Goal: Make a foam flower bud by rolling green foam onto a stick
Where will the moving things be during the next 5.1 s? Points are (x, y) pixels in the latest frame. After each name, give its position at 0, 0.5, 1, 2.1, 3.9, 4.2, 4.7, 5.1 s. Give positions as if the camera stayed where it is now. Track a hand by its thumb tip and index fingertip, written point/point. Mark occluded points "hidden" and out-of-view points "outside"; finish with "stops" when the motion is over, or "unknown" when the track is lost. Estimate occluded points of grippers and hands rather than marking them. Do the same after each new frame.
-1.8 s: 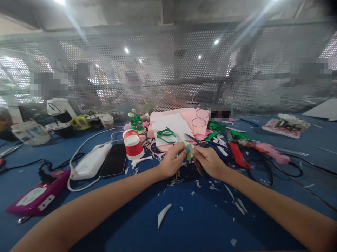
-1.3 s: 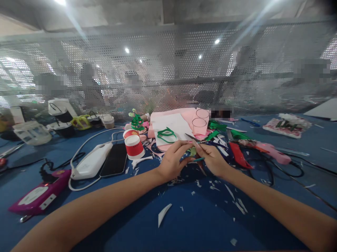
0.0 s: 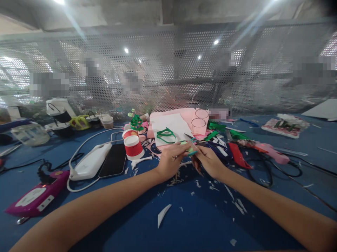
dark blue-handled scissors: (199, 142) (199, 142) (199, 142) (201, 135) hidden (198, 144) stops
left hand: (188, 153)/(194, 146) (193, 153)/(197, 139) (184, 146)/(182, 142) (182, 144)/(180, 142) (183, 145)/(178, 135) stops
right hand: (192, 148)/(193, 160) (191, 147)/(197, 160) (198, 140)/(204, 148) (207, 144)/(209, 144) unknown

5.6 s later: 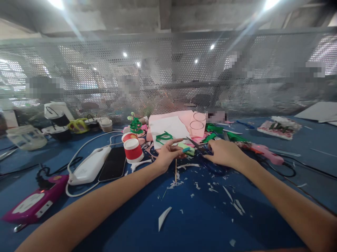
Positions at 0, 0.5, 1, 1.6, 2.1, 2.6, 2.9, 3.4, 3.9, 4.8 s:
left hand: (185, 152)/(183, 141) (187, 150)/(190, 146) (190, 151)/(190, 147) (189, 152)/(187, 154) (190, 152)/(186, 158) stops
right hand: (203, 154)/(210, 150) (193, 146)/(197, 155) (193, 146)/(196, 155) (191, 148)/(191, 155) (192, 148)/(193, 156) (191, 149)/(192, 156) (192, 148)/(193, 157) (192, 148)/(194, 157) (192, 148)/(193, 156) (193, 149)/(187, 152)

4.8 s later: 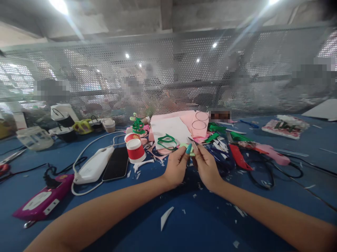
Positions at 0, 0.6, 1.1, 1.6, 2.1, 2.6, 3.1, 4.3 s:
right hand: (195, 150)/(189, 152) (196, 149)/(191, 155) (195, 149)/(194, 157) (194, 150)/(192, 157) (192, 150)/(189, 154) (192, 151)/(188, 154) (193, 151)/(190, 158) (192, 150)/(193, 158)

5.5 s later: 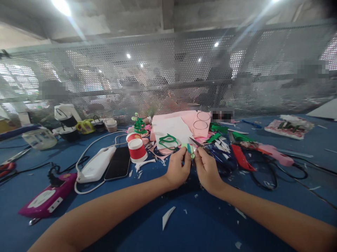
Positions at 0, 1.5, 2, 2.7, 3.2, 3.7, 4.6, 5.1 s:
left hand: (190, 152)/(192, 158) (187, 151)/(191, 146) (190, 154)/(191, 146) (191, 156)/(193, 151) (192, 157)/(196, 145) (194, 156)/(197, 150) (195, 158)/(196, 149) (190, 154)/(192, 148)
right hand: (195, 152)/(195, 160) (206, 142)/(188, 150) (208, 139)/(187, 151) (189, 154)/(189, 153) (192, 148)/(186, 145) (193, 148)/(189, 149) (193, 148)/(188, 147) (199, 140)/(187, 148)

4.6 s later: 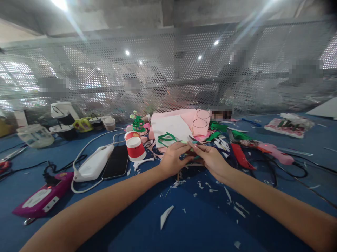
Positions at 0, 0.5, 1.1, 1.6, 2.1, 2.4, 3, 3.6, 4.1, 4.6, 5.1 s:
left hand: (194, 157)/(195, 148) (189, 152)/(191, 146) (189, 153)/(188, 145) (192, 156)/(189, 149) (192, 155)/(187, 156) (192, 156)/(188, 155) (192, 157)/(188, 156) (190, 153)/(187, 158) (191, 154)/(189, 158) (187, 153)/(187, 158) (188, 153)/(186, 158)
right hand: (192, 147)/(187, 146) (199, 139)/(185, 147) (208, 135)/(184, 149) (193, 147)/(193, 152) (190, 149)/(190, 155) (189, 148)/(193, 157) (190, 150)/(195, 159) (192, 148)/(194, 159) (190, 149)/(193, 160) (192, 145)/(193, 160) (192, 152)/(195, 160)

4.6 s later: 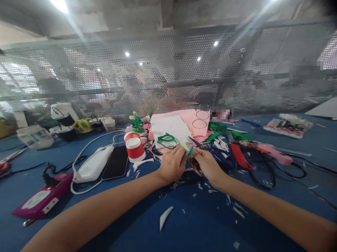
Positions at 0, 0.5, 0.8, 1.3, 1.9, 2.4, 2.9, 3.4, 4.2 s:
right hand: (191, 146)/(192, 161) (191, 152)/(194, 161) (191, 153)/(194, 162) (191, 155)/(195, 164) (191, 153)/(195, 163) (190, 152)/(192, 159) (191, 153)/(194, 162) stops

